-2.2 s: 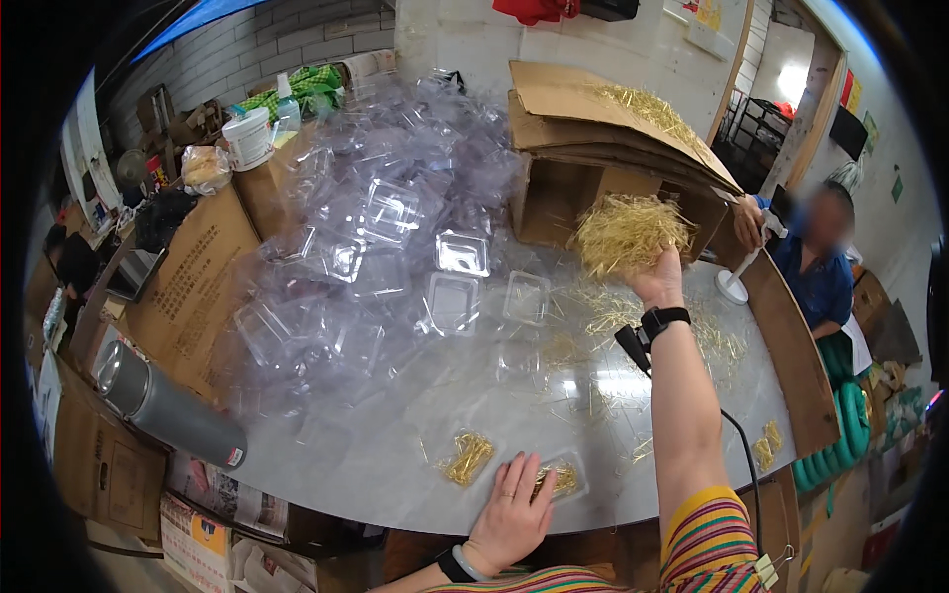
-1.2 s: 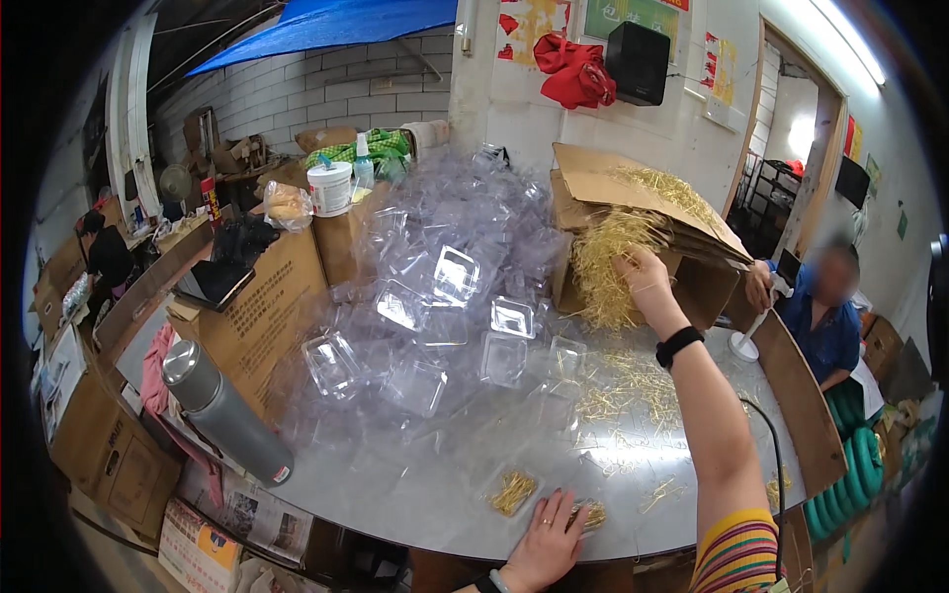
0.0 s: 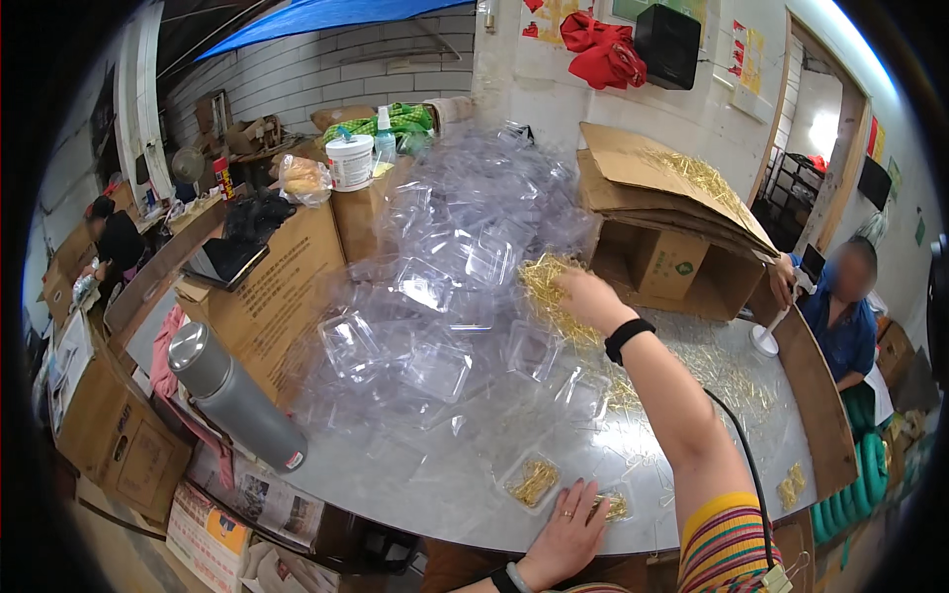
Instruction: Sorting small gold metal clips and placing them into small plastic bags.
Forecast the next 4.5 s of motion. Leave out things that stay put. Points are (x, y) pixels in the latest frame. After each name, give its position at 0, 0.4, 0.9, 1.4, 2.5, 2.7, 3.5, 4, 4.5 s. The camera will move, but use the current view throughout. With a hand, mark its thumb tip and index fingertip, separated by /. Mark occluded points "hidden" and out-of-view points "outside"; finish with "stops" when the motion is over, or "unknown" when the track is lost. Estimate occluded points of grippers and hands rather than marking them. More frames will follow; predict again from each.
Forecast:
large tangled bunch of gold clips: (555, 294) (559, 303) (566, 318) stops
small bunch of gold clips: hidden hidden hidden hidden (651, 477) (651, 477) (651, 477) (633, 477) (629, 505)
left hand: (603, 529)/(606, 499) (599, 527)/(607, 498) (595, 526)/(601, 497) (592, 521)/(597, 493) (550, 546)/(560, 516) (556, 562)/(570, 542) (605, 546)/(633, 524) (614, 539)/(620, 506) (622, 530)/(608, 484)
right hand: (570, 296)/(556, 286) (580, 323)/(570, 316) (608, 283)/(599, 286) (649, 482)/(640, 459) (673, 530)/(680, 527) (666, 547)/(679, 541) (735, 496)/(731, 473) (660, 497)/(655, 485) (638, 491)/(632, 482)

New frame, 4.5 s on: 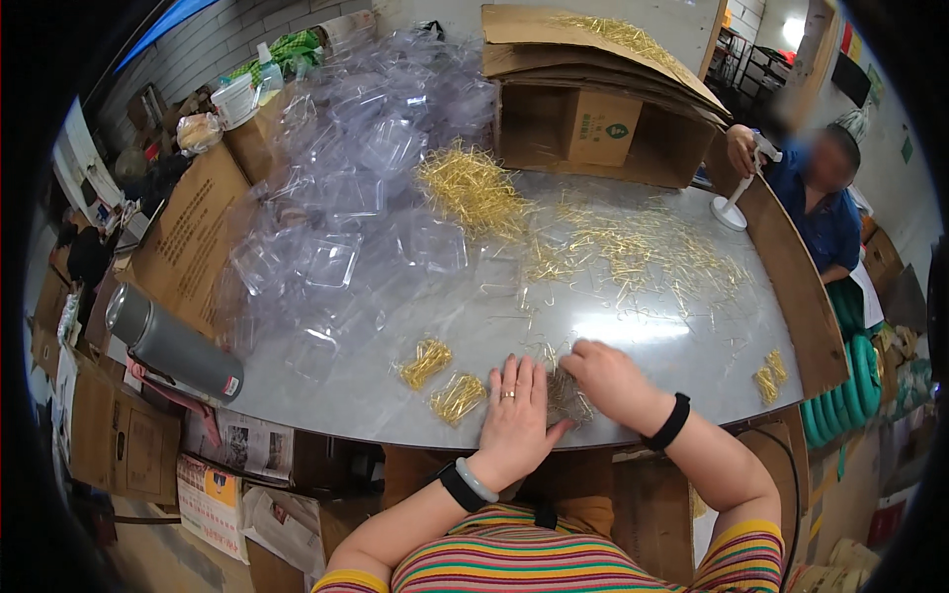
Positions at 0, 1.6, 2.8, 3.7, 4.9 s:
small bunch of gold clips: (565, 391) (573, 404) (558, 408) (555, 399) (545, 412)
left hand: (566, 421)/(540, 367) (565, 427)/(558, 377) (547, 431)/(553, 380) (536, 403)/(537, 372) (533, 433)/(543, 372)
right hand: (580, 375)/(570, 365) (594, 424)/(583, 387) (565, 423)/(572, 387) (554, 425)/(560, 385) (551, 437)/(558, 390)

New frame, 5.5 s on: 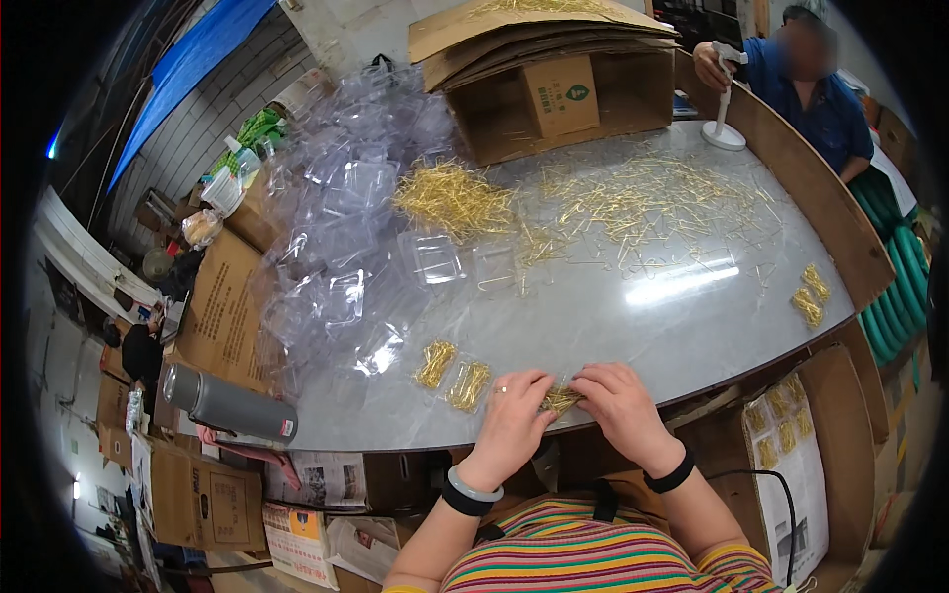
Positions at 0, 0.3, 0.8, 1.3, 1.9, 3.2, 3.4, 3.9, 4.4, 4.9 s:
clear plastic tray of gold clips: (469, 384) (469, 384) (469, 384) (469, 384) (469, 384) (474, 386) (475, 405) (540, 462) (535, 477) (533, 398)
left hand: (550, 421)/(546, 373) (564, 424)/(567, 380) (552, 411)/(554, 370) (552, 416)/(545, 376) (565, 424)/(566, 375) (453, 403)/(458, 412) (449, 419)/(458, 423) (516, 463)/(523, 468) (513, 482)/(520, 485) (515, 403)/(500, 382)
right hand: (584, 406)/(577, 382) (588, 411)/(589, 361) (569, 406)/(564, 370) (585, 413)/(569, 382) (586, 423)/(579, 367) (569, 431)/(560, 385) (568, 436)/(560, 383) (564, 443)/(553, 391) (546, 517)/(530, 467) (543, 426)/(536, 385)

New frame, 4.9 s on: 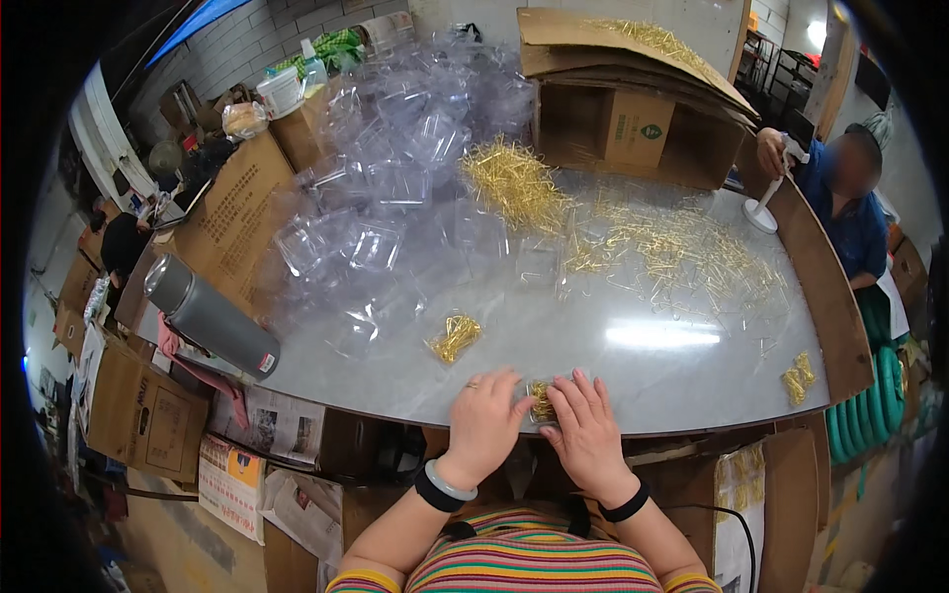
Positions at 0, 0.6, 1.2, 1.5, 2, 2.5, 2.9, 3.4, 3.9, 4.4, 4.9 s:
clear plastic tray of gold clips: (546, 400) (565, 400) (566, 401) (567, 399) (562, 399) (567, 400) (566, 400) (565, 399) (561, 396) (513, 367) (511, 366)
small bunch of gold clips: hidden hidden hidden hidden hidden (590, 258) (605, 295) (602, 317) (598, 341) (594, 368) (608, 375)
left hand: (526, 400)/(516, 376) (557, 429)/(557, 380) (552, 431)/(558, 383) (552, 431)/(555, 382) (550, 431)/(552, 384) (555, 432)/(558, 390) (554, 436)/(558, 390) (555, 432)/(557, 387) (551, 426)/(551, 383) (507, 395)/(491, 345) (549, 429)/(552, 402)
right hand: (544, 430)/(552, 388) (567, 443)/(593, 393) (598, 392)/(601, 373) (584, 381)/(589, 368) (555, 420)/(566, 374) (613, 293)/(601, 274) (602, 314)/(607, 280) (603, 345)/(622, 299) (587, 401)/(594, 357) (590, 407)/(595, 371) (590, 404)/(595, 365)

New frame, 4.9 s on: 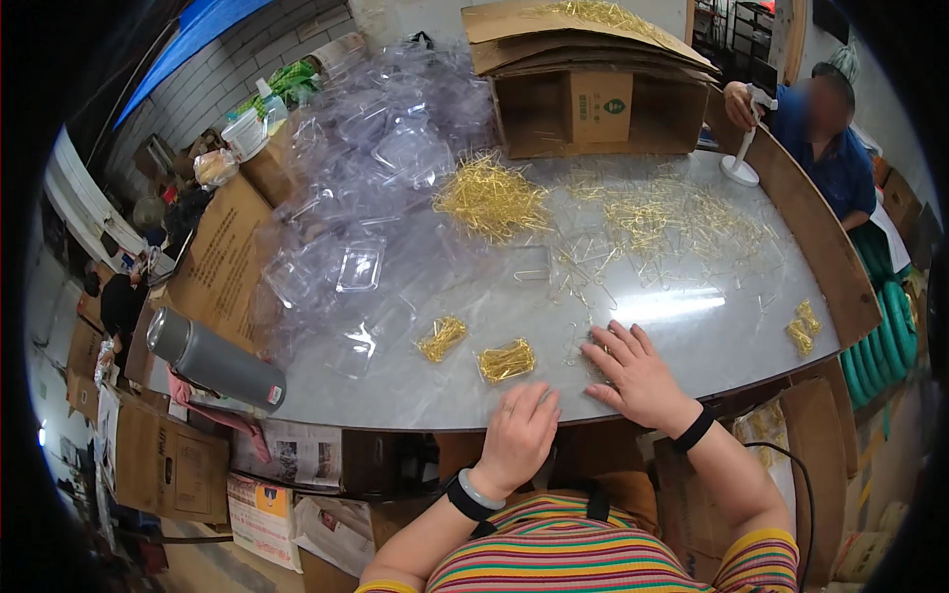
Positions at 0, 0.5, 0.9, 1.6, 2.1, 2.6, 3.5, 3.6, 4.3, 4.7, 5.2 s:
clear plastic tray of gold clips: (506, 360) (512, 358) (508, 366) (488, 373) (475, 360) stops
small bunch of gold clips: (605, 354) (620, 358) (620, 358) (620, 358) (590, 366) (588, 369) (581, 377) stops
left hand: (554, 417)/(552, 390) (526, 399)/(508, 357) (513, 407)/(504, 363) (498, 402)/(484, 360) (529, 428)/(528, 397) (561, 396)/(551, 355) (580, 401)/(572, 343) (579, 401)/(569, 342) (554, 399)/(560, 369) (560, 402)/(565, 358) (567, 398)/(567, 357)
right hand: (592, 386)/(591, 347) (539, 396)/(529, 359) (522, 406)/(516, 367) (538, 401)/(543, 346) (596, 387)/(591, 353) (621, 392)/(620, 364) (603, 394)/(590, 346) (598, 396)/(584, 352) (596, 393)/(599, 357) (590, 392)/(581, 364) (593, 398)/(581, 370)

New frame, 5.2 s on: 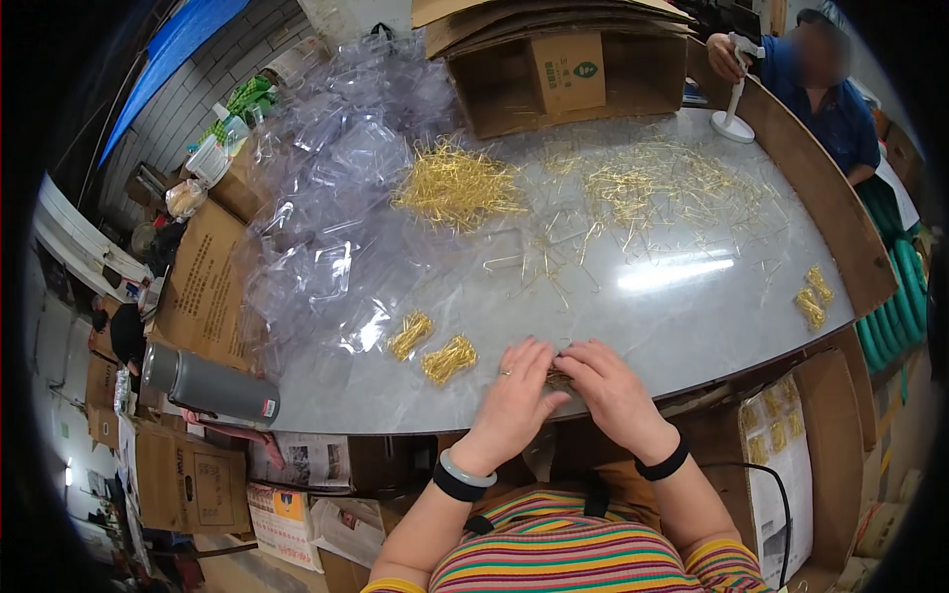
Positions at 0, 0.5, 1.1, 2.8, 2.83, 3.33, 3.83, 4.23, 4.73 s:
left hand: (552, 391)/(547, 348) (561, 392)/(564, 354) (553, 383)/(548, 353) (542, 388)/(551, 354) (543, 387)/(551, 353) (548, 384)/(559, 345) (539, 389)/(552, 352) (535, 374)/(549, 337) (534, 375)/(547, 339)
right hand: (579, 390)/(562, 362) (585, 387)/(571, 332) (574, 415)/(572, 392) (572, 408)/(569, 393) (569, 410)/(567, 394) (569, 377)/(571, 341) (602, 378)/(610, 324) (578, 357)/(569, 320) (564, 290)/(552, 273)

